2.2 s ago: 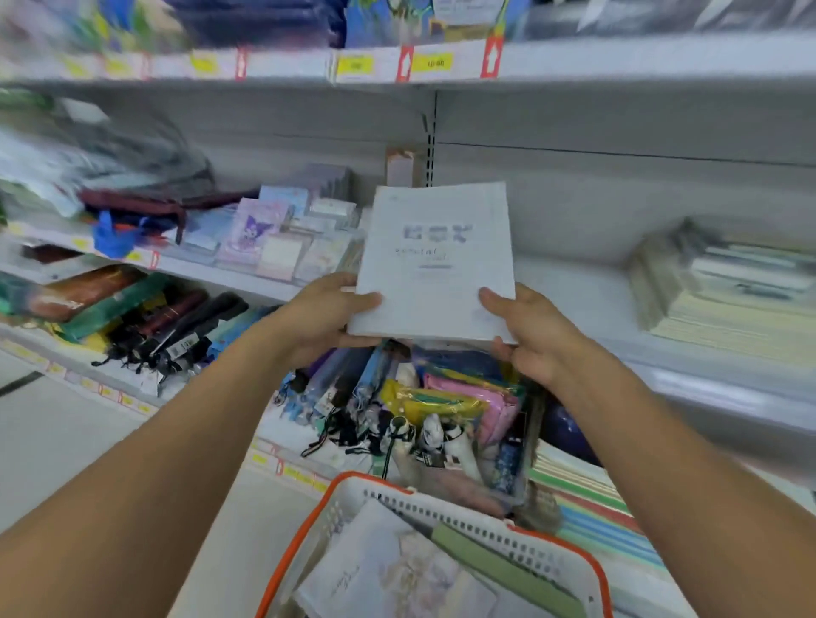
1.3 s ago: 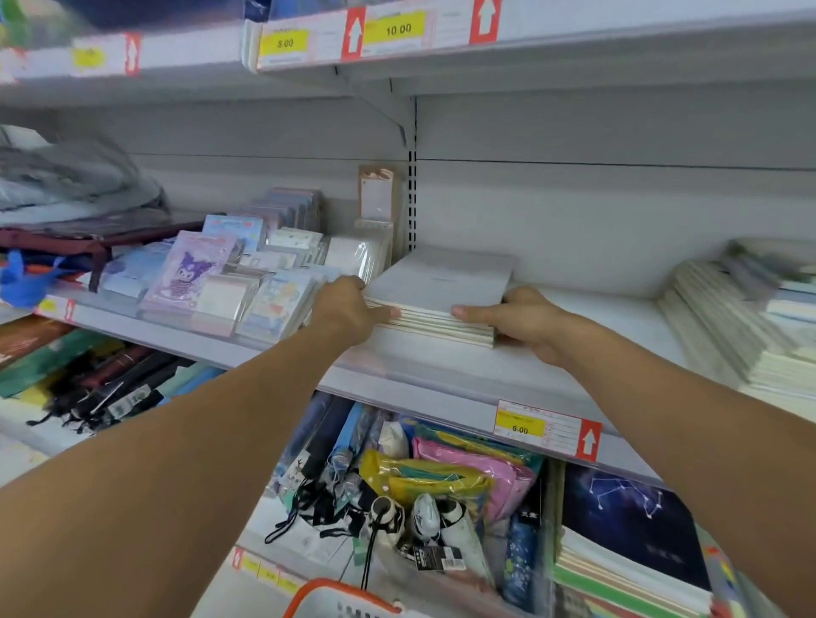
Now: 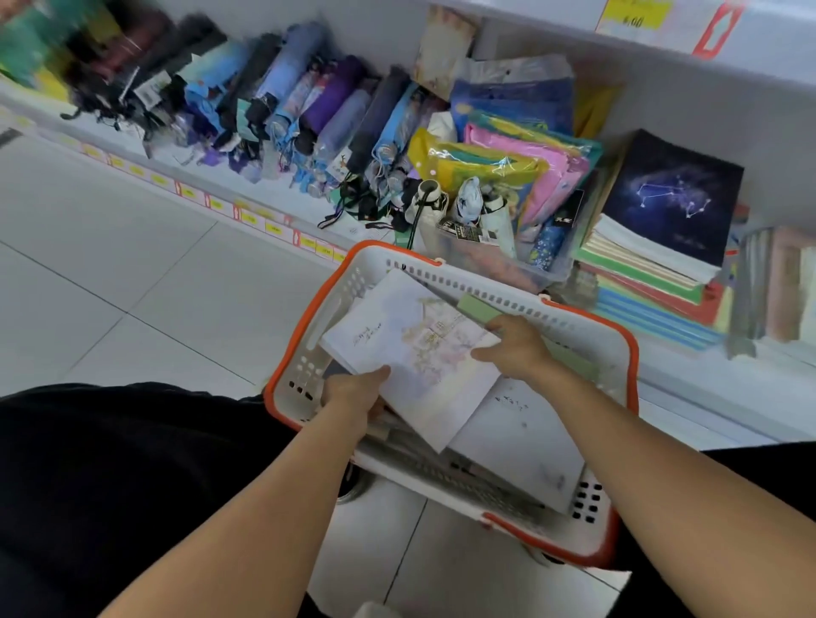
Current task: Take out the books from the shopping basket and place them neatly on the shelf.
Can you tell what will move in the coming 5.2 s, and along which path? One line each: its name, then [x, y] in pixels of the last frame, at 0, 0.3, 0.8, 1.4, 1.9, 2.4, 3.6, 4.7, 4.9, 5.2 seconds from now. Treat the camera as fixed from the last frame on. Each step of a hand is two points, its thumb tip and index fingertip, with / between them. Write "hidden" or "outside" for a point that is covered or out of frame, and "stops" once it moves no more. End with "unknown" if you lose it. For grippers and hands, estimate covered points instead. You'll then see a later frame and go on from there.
white floral notebook: [411, 354] [421, 342] [342, 261] [402, 177] [463, 200] [434, 170] outside hidden hidden hidden
white speckled notebook: [525, 440] [525, 440] [511, 393] [424, 337] [441, 295] [429, 273] outside outside outside hidden
white and green landscape notebook: hidden hidden [429, 390] [429, 390] [429, 390] [429, 390] [429, 390] [429, 390] [429, 390] [414, 358]
left hand: [392, 366]/[379, 379] [395, 353]/[383, 355] [320, 294]/[330, 243] [383, 279]/[329, 218] [403, 267]/[404, 245] [397, 284]/[387, 261] outside outside [399, 264]/[386, 272] [385, 362]/[359, 382]
right hand: [470, 353]/[486, 333] [488, 326]/[483, 325] [503, 353]/[508, 314] [421, 313]/[447, 253] [468, 293]/[478, 269] [462, 290]/[463, 270] outside outside [458, 276]/[480, 294] [464, 347]/[502, 351]

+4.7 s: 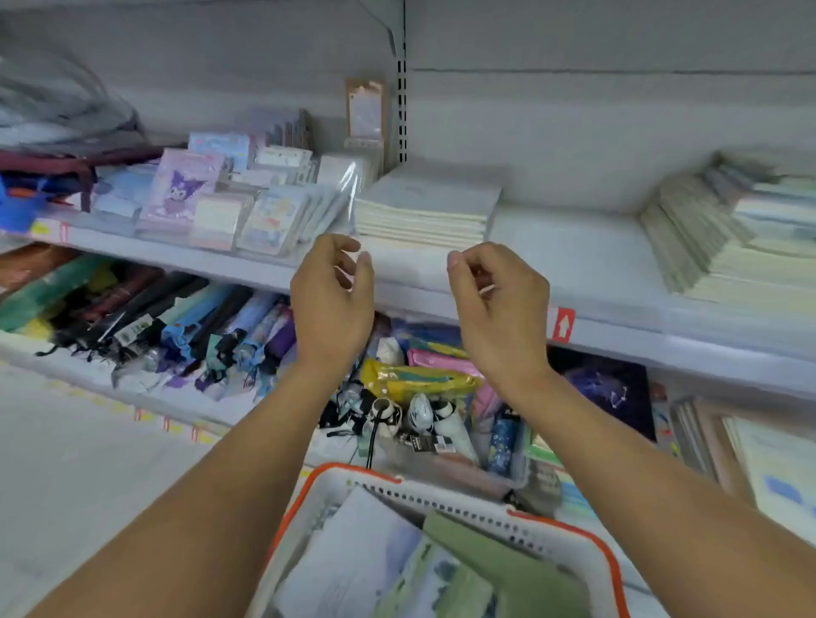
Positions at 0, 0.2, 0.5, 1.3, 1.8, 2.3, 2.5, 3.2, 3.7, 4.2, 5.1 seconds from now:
white and green landscape notebook: [376, 567] [376, 567] outside outside outside [366, 528] [391, 560] outside [408, 379] [436, 186] hidden
green 'The Sunset' notebook: [516, 573] [516, 573] [516, 573] outside outside outside outside outside [373, 271] [440, 164] [429, 179]
left hand: [363, 251]/[356, 248] [352, 514]/[340, 524] outside outside [348, 550]/[371, 559] [353, 519]/[296, 445] [340, 526]/[331, 494] [357, 591]/[352, 563] [313, 256]/[317, 256] [370, 181]/[370, 181] [381, 193]/[345, 177]
right hand: [460, 253]/[455, 275] [414, 521]/[438, 539] [435, 599]/[475, 603] [486, 597]/[497, 544] [385, 617]/[372, 581] [440, 536]/[439, 485] [438, 538]/[444, 502] [422, 586]/[425, 550] [464, 316]/[456, 307] [485, 186]/[484, 189] [499, 158]/[512, 181]

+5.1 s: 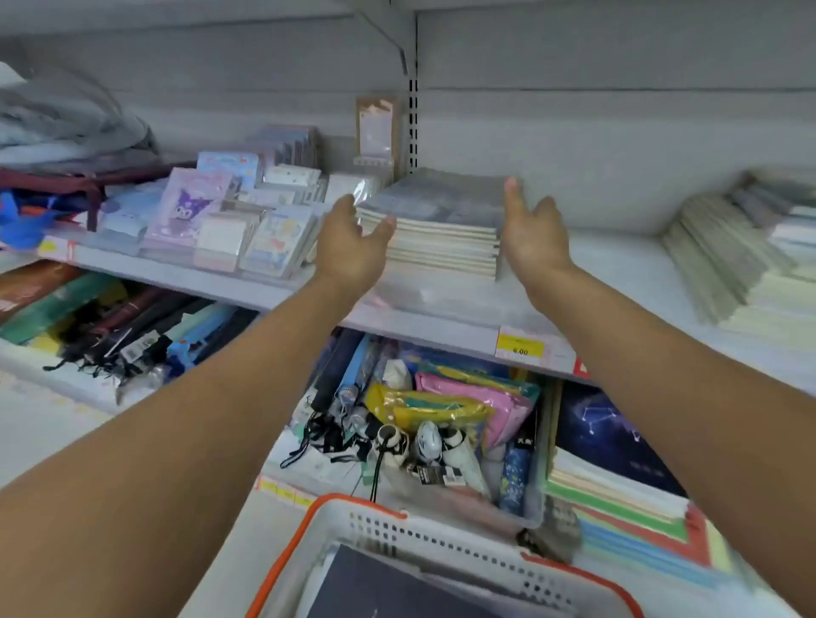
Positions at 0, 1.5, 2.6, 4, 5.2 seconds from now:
dark grey notebook: [389, 593] [289, 601] [409, 523] hidden [436, 206]
lavender-blue cloud notebook: [491, 601] outside [407, 616] [421, 242] [445, 180]
left hand: [389, 212]/[352, 195] [264, 600]/[255, 578] outside/[359, 563] [358, 284]/[353, 270] [386, 209]/[374, 201]
right hand: [514, 176]/[527, 199] [487, 589]/[481, 554] [445, 597]/[448, 541] [488, 305]/[486, 299] [489, 201]/[495, 206]

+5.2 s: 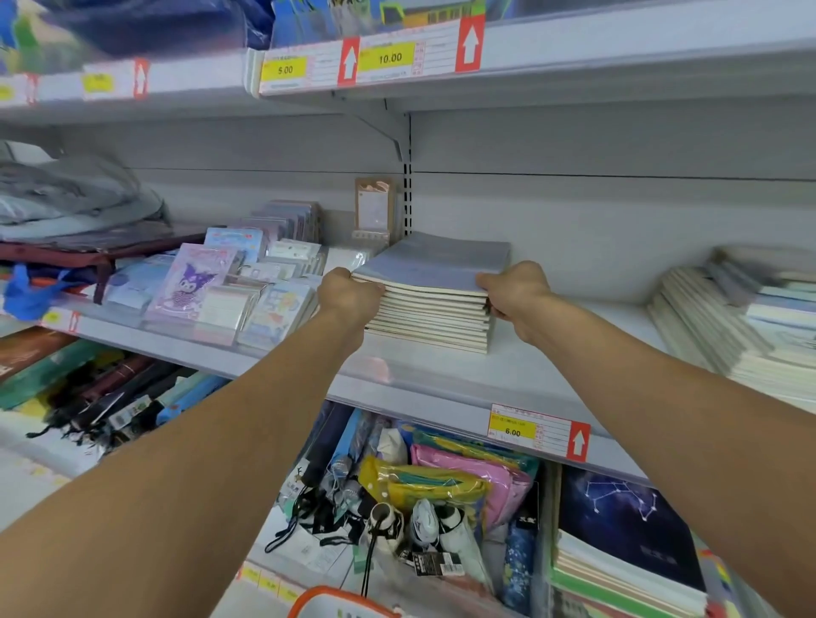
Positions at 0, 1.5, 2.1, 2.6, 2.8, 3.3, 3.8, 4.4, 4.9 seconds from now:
pale pink notebook: outside outside outside hidden hidden hidden hidden outside [428, 303]
left hand: [381, 287]/[369, 280] outside outside outside outside outside outside outside [347, 335]/[348, 324]
right hand: [478, 279]/[483, 284] outside outside outside outside outside outside [433, 597]/[432, 543] [478, 349]/[470, 354]

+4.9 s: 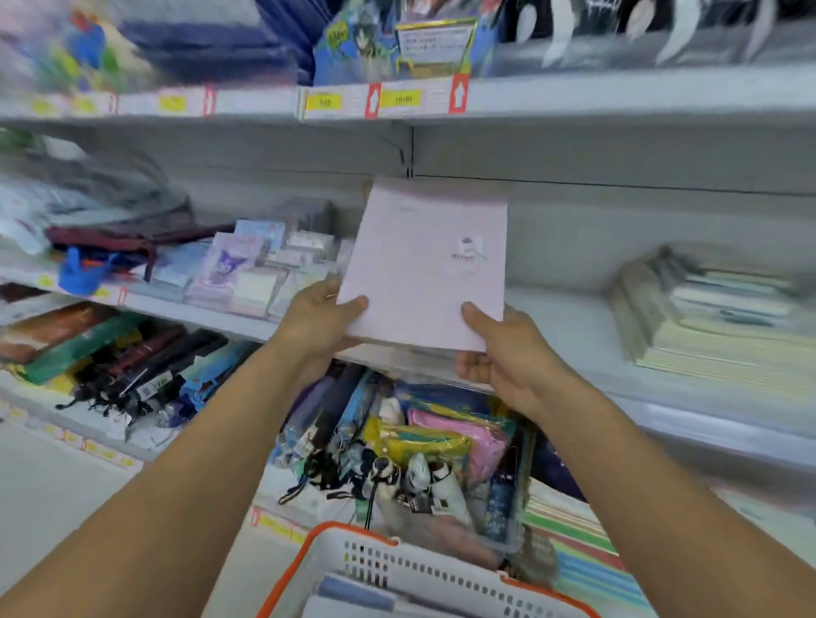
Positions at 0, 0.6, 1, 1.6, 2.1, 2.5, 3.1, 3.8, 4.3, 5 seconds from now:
pale pink notebook: [427, 261] [432, 243] [440, 236] hidden hidden hidden hidden hidden hidden [429, 260]
white notebook with crescent moon: [351, 609] [351, 609] [351, 609] [351, 609] outside outside outside [374, 563] [381, 614] [388, 357]
plain light green notebook: outside outside outside outside outside outside [407, 582] outside outside [399, 438]
left hand: [366, 299]/[366, 292] [368, 256]/[360, 246] [386, 264]/[382, 250] [368, 520]/[362, 533] outside outside outside/[316, 615] [364, 604]/[366, 562] outside/[356, 596] [352, 463]/[345, 429]
right hand: [461, 308]/[455, 312] [442, 267]/[458, 270] [449, 266]/[481, 259] [386, 610]/[407, 572] outside outside outside/[420, 587] [428, 604]/[430, 562] outside/[418, 600] [415, 426]/[423, 401]

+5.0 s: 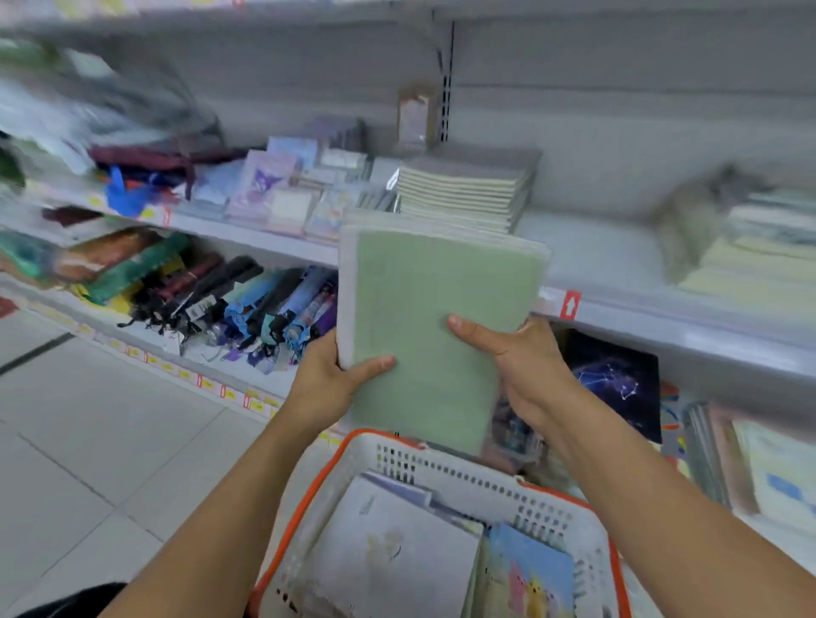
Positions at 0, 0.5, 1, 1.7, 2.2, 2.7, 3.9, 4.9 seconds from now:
plain light green notebook: [436, 334] [481, 151] [467, 137] [474, 143] hidden hidden hidden hidden
white notebook with golden mountain drawing: [389, 554] [389, 554] [389, 554] [389, 554] [389, 554] [403, 568] [432, 239] [478, 121]
left hand: [389, 362]/[383, 333] [433, 152]/[429, 168] [437, 169]/[406, 153] [435, 162]/[404, 152] [383, 430]/[377, 427] [353, 547]/[334, 572] [383, 290]/[388, 274] [429, 160]/[427, 156]
right hand: [451, 326]/[458, 307] [513, 179]/[515, 177] [464, 161]/[487, 160] [477, 165]/[506, 171] [410, 494]/[422, 465] [440, 558]/[451, 537] [486, 311]/[473, 295] [480, 153]/[511, 150]

